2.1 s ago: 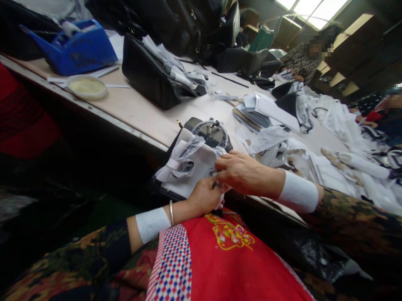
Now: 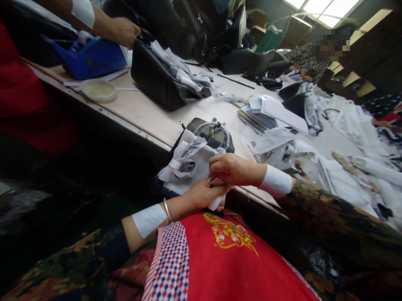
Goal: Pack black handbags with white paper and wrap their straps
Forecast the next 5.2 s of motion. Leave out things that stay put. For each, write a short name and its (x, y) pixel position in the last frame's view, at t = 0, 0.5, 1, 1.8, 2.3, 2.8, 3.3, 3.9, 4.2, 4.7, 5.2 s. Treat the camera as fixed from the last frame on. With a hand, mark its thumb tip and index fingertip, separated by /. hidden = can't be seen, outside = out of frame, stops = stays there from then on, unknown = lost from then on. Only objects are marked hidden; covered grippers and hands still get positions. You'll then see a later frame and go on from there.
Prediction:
black handbag with wrapped straps: (195, 162) (195, 162) (195, 162) (204, 161) (209, 167) (212, 164) (210, 165) (205, 164) stops
small white paper band: (215, 182) (215, 183) (218, 183) (223, 183) (231, 182) (231, 182) (231, 180) (226, 182) stops
left hand: (231, 187)/(225, 195) (231, 186)/(225, 194) (223, 191)/(223, 200) (231, 188)/(227, 194) (237, 186)/(229, 190) (239, 187)/(228, 190) (238, 186)/(229, 190) (228, 185)/(226, 190) stops
right hand: (210, 182)/(215, 182) (217, 181)/(218, 184) (216, 187)/(218, 188) (227, 198)/(223, 187) (326, 167)/(321, 164) unknown

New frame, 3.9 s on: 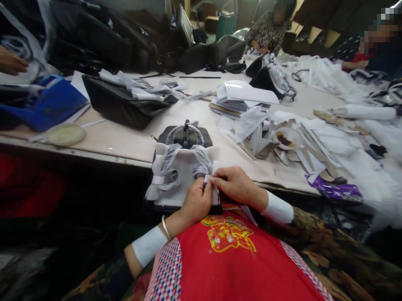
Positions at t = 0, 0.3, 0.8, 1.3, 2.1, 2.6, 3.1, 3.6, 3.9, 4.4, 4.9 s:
small white paper band: (209, 180) (209, 180) (208, 180) (210, 181) (207, 178) (206, 179) (203, 180) (208, 182) (209, 176) (207, 176) (206, 171)
left hand: (211, 182)/(212, 187) (211, 182)/(212, 187) (209, 184)/(210, 188) (211, 183)/(211, 185) (206, 181)/(212, 185) (216, 187)/(207, 183) (212, 179)/(211, 177) (212, 185)/(209, 183) (206, 186)/(206, 173) (161, 144)/(160, 138) (160, 150)/(158, 156)
right hand: (211, 181)/(213, 188) (212, 180)/(217, 188) (207, 179)/(220, 187) (216, 182)/(216, 187) (217, 181)/(218, 184) (214, 180)/(206, 180) (222, 175)/(214, 174) (214, 181)/(206, 177) (211, 176)/(208, 178) (212, 150)/(210, 142) (200, 147)/(204, 153)

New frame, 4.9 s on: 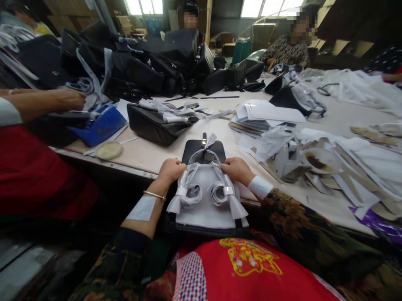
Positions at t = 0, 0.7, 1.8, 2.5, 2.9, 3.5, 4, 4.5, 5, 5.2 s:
black handbag with wrapped straps: (205, 188) (207, 190) (208, 194) (210, 166) (241, 177) (232, 193) (227, 186) (231, 186) (227, 192) (227, 192)
small white paper band: (228, 191) (228, 191) (232, 198) hidden hidden hidden hidden hidden hidden hidden
white tissue paper sheet: (273, 143) (273, 143) (273, 143) (273, 143) (273, 143) (273, 143) (273, 143) (272, 140) (258, 136) (246, 139)
left hand: (184, 166)/(182, 172) (180, 176)/(178, 184) (182, 200)/(191, 207) (250, 149)/(244, 149) (229, 152)/(224, 148) (197, 177)/(198, 179) (205, 160)/(200, 160) (225, 173)/(229, 161) (229, 159)/(231, 146) (250, 136)/(249, 107)
right hand: (222, 165)/(225, 171) (206, 178)/(206, 175) (233, 219)/(225, 212) (233, 169)/(216, 167) (292, 213)/(278, 211) (281, 190)/(266, 191) (251, 176)/(247, 170) (277, 155)/(273, 151) (276, 119)/(274, 120) (266, 113)/(261, 116)

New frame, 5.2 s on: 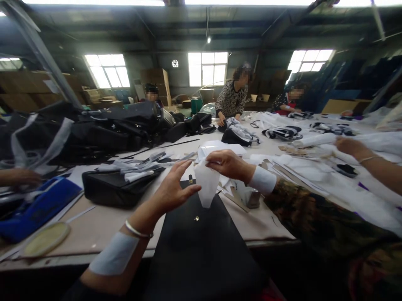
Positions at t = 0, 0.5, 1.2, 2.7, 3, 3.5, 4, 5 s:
white tissue paper sheet: (207, 182) (195, 201) (203, 199) (204, 232) (200, 211) (199, 209) (195, 205) (196, 209)
left hand: (199, 187)/(194, 163) (191, 206)/(188, 198) (182, 213)/(178, 201) (168, 219)/(163, 203) (172, 198)/(166, 185) (170, 206)/(157, 189) (168, 208)/(158, 192) (203, 214)/(206, 207)
right hand: (207, 165)/(206, 166) (208, 174)/(214, 174) (224, 169)/(222, 154) (219, 209)/(218, 212) (215, 192)/(216, 190) (216, 189)/(218, 181) (214, 186)/(215, 176) (194, 229)/(190, 219)

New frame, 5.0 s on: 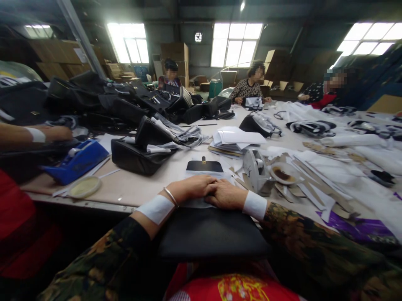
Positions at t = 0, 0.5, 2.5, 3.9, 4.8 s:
rolled white foam strip: hidden hidden (392, 221) (202, 172) (201, 174)
left hand: (214, 189)/(217, 185) (217, 197)/(216, 182) (212, 194)/(213, 180) (218, 202)/(216, 183) (215, 195)/(208, 180)
right hand: (205, 200)/(201, 192) (215, 180)/(214, 177) outside (215, 177)/(209, 176) (216, 175)/(212, 176)

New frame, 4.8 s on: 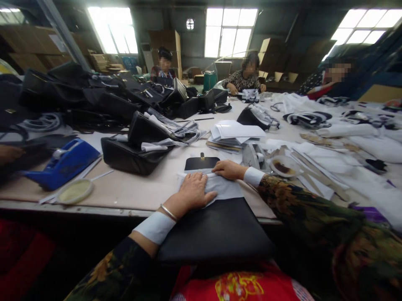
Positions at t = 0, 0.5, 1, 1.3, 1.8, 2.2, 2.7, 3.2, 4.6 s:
black handbag with wrapped straps: (212, 214) (212, 214) (212, 214) (212, 214) (211, 215) (213, 216) (212, 217) (212, 220) (210, 223)
white tissue paper sheet: (212, 186) (213, 184) (213, 184) (213, 186) (214, 187) (215, 187) (216, 199) (193, 202) (191, 201)
rolled white foam strip: (201, 172) (209, 174) (207, 173) (201, 174) (196, 174) (200, 174) hidden hidden hidden
left hand: (217, 194)/(208, 177) (217, 193)/(208, 176) (217, 194)/(210, 177) (219, 195)/(211, 178) (218, 196)/(210, 181) (218, 195)/(211, 180) (212, 199)/(213, 181) (185, 190)/(186, 182) (194, 204)/(188, 194)
right hand: (216, 173)/(212, 173) (228, 170)/(222, 167) (228, 170)/(223, 169) (214, 183)/(209, 179) (202, 168)/(204, 160) (204, 161)/(206, 156) (215, 182)/(212, 182) (215, 198)/(206, 192) (209, 196)/(213, 198)

